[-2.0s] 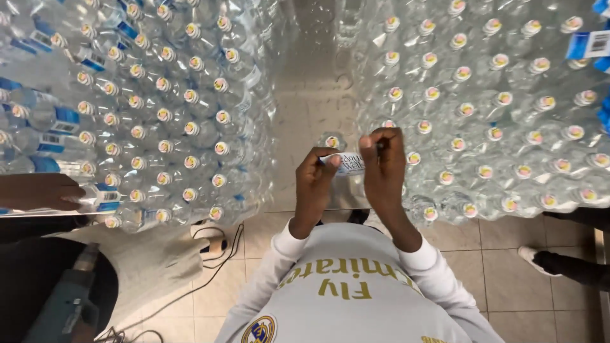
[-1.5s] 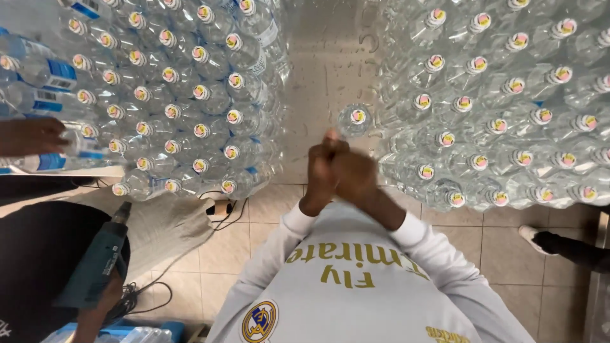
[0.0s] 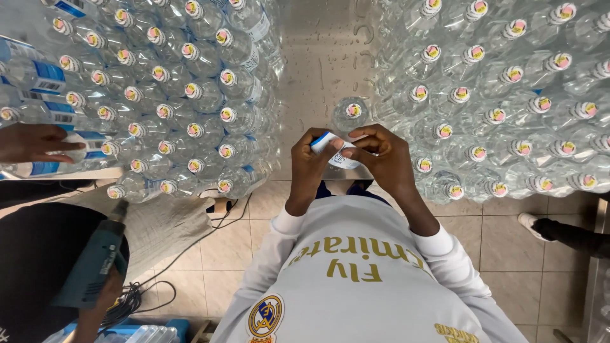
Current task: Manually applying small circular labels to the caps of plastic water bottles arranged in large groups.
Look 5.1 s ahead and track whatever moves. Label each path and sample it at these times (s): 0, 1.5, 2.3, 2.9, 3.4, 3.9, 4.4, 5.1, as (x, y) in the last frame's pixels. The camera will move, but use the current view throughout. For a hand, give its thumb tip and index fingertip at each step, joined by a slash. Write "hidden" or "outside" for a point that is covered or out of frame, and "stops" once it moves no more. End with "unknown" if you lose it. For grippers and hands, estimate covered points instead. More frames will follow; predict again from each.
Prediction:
clear water bottle with white cap: (351, 114) (351, 114) (351, 114) (351, 114) (346, 120) (335, 127) stops
blue and white sleeve label: (335, 152) (349, 152) (356, 103) (353, 107) (349, 111) (333, 119) stops
left hand: (341, 139)/(333, 140) (341, 149)/(355, 118) (329, 93)/(340, 75) (346, 105)/(352, 90) (338, 108)/(344, 94) (326, 141)/(324, 102) (327, 141)/(325, 106) (321, 124)/(327, 105)
right hand: (344, 151)/(350, 137) (364, 149)/(366, 145) (355, 127)/(356, 125) (355, 133)/(356, 123) (329, 139)/(352, 106) (361, 119)/(361, 98) (353, 128)/(344, 102) (350, 114)/(341, 104)

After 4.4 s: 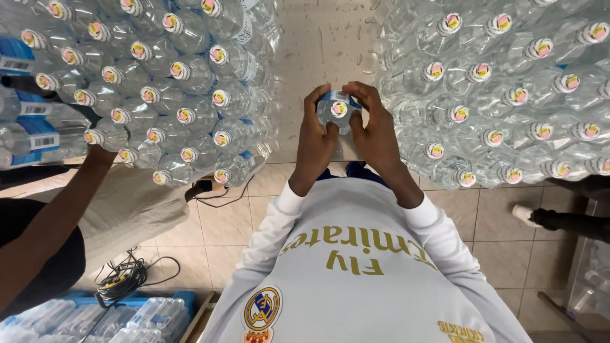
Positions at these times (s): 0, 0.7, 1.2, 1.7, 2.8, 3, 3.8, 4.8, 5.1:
clear water bottle with white cap: (337, 111) (340, 110) (338, 111) (338, 110) (337, 109) (334, 105) outside outside outside
blue and white sleeve label: (338, 101) (340, 102) hidden hidden hidden hidden outside outside outside
clear water bottle with white cap: hidden hidden hidden hidden hidden hidden hidden outside (350, 81)
left hand: (329, 126)/(327, 87) (322, 107)/(328, 85) (320, 121)/(321, 91) (317, 121)/(318, 95) (315, 119)/(315, 111) (308, 111)/(310, 108) (306, 157)/(312, 151) (338, 147)/(350, 143) (352, 151)/(365, 143)
right hand: (358, 112)/(349, 84) (355, 96)/(345, 84) (360, 109)/(351, 89) (361, 112)/(353, 92) (331, 130)/(351, 96) (318, 119)/(341, 91) outside outside (348, 86)/(351, 74)

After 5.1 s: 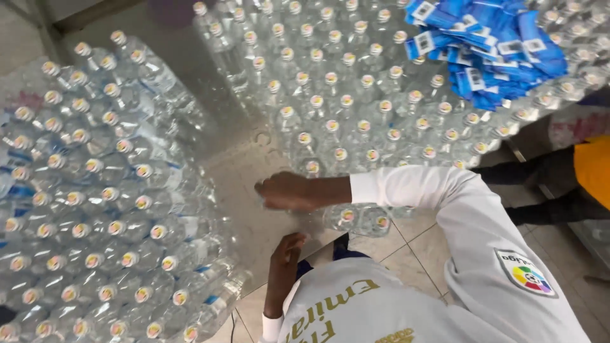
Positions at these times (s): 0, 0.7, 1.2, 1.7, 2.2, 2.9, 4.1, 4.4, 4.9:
blue and white sleeve label: hidden hidden (318, 206) (284, 247) (279, 248) (271, 248) (288, 241) (296, 238) (301, 240)
left hand: (296, 246)/(303, 235) (313, 243)/(318, 233) (300, 227)/(283, 206) (255, 238)/(263, 235) (258, 233)/(275, 256) (235, 229)/(265, 237) (259, 243)/(276, 221) (283, 254)/(281, 217) (268, 236)/(288, 211)
right hand: (268, 202)/(267, 193) (422, 58)/(413, 58) (326, 198)/(325, 168) (279, 230)/(286, 228) (270, 259)/(287, 260) (272, 254)/(274, 230) (295, 230)/(297, 228) (299, 224)/(300, 222) (300, 220)/(300, 218)

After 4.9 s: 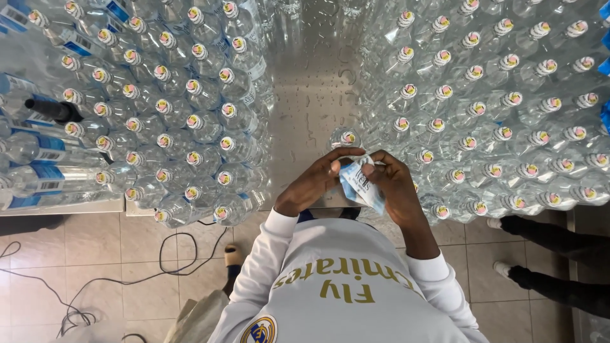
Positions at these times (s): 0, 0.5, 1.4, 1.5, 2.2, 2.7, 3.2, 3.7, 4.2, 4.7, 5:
blue and white sleeve label: (360, 183) (362, 176) (346, 132) (341, 132) (345, 135) (344, 135) (343, 136) (337, 134) hidden hidden hidden
left hand: (338, 162)/(362, 150) (349, 172)/(355, 151) (341, 131)/(339, 119) (347, 137)/(346, 123) (336, 144)/(342, 116) (342, 161)/(333, 125) (329, 146)/(333, 126) (329, 155)/(327, 131) (321, 148)/(323, 131) (319, 150)/(323, 131) (317, 151)/(321, 133)
right hand: (368, 164)/(367, 163) (372, 169)/(373, 167) (341, 156)/(341, 153) (341, 156)/(341, 151) (329, 163)/(347, 142) (356, 145)/(359, 124) (357, 145)/(350, 129) (353, 152)/(348, 128) (355, 142)/(348, 131) (359, 146)/(348, 133) (359, 147)/(347, 134)

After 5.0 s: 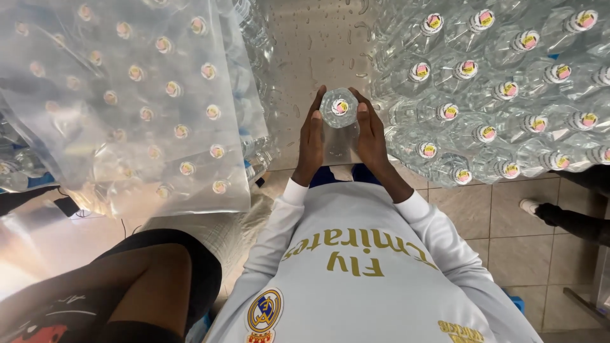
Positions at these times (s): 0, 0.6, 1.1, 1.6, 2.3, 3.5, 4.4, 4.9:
clear water bottle with white cap: (338, 109) (340, 109) (324, 97) outside outside stops
clear water bottle with white cap: hidden hidden hidden hidden outside (353, 101) stops
blue and white sleeve label: hidden hidden hidden hidden hidden hidden (480, 68) (357, 159)
left hand: (315, 113)/(320, 89) (317, 118)/(317, 108) (296, 105)/(298, 99) (302, 149)/(299, 136) (307, 150)/(314, 146) (355, 145)/(364, 140) (374, 151)/(378, 123) (360, 140)/(342, 114)
right hand: (364, 106)/(352, 89) (356, 125)/(360, 95) (318, 115)/(341, 86) outside outside (441, 16)/outside (512, 72)/(510, 50) (370, 152)/(370, 125)

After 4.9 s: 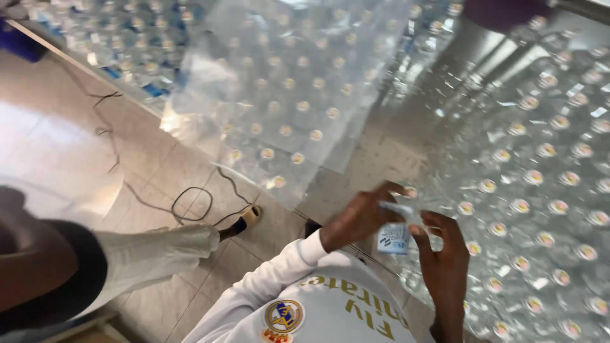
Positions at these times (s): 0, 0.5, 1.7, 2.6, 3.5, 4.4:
blue and white sleeve label: (394, 231) (398, 205) hidden (385, 211) (376, 197) (407, 212)
left hand: (405, 219)/(404, 194) (381, 209)/(383, 202) (396, 202)/(389, 222) (385, 202)/(388, 189) (383, 198)/(380, 194) (385, 211)/(399, 194)
right hand: (413, 227)/(420, 212) (424, 200)/(432, 189) (407, 204)/(406, 220) (404, 208)/(409, 203) (384, 210)/(399, 195) (429, 212)/(432, 217)

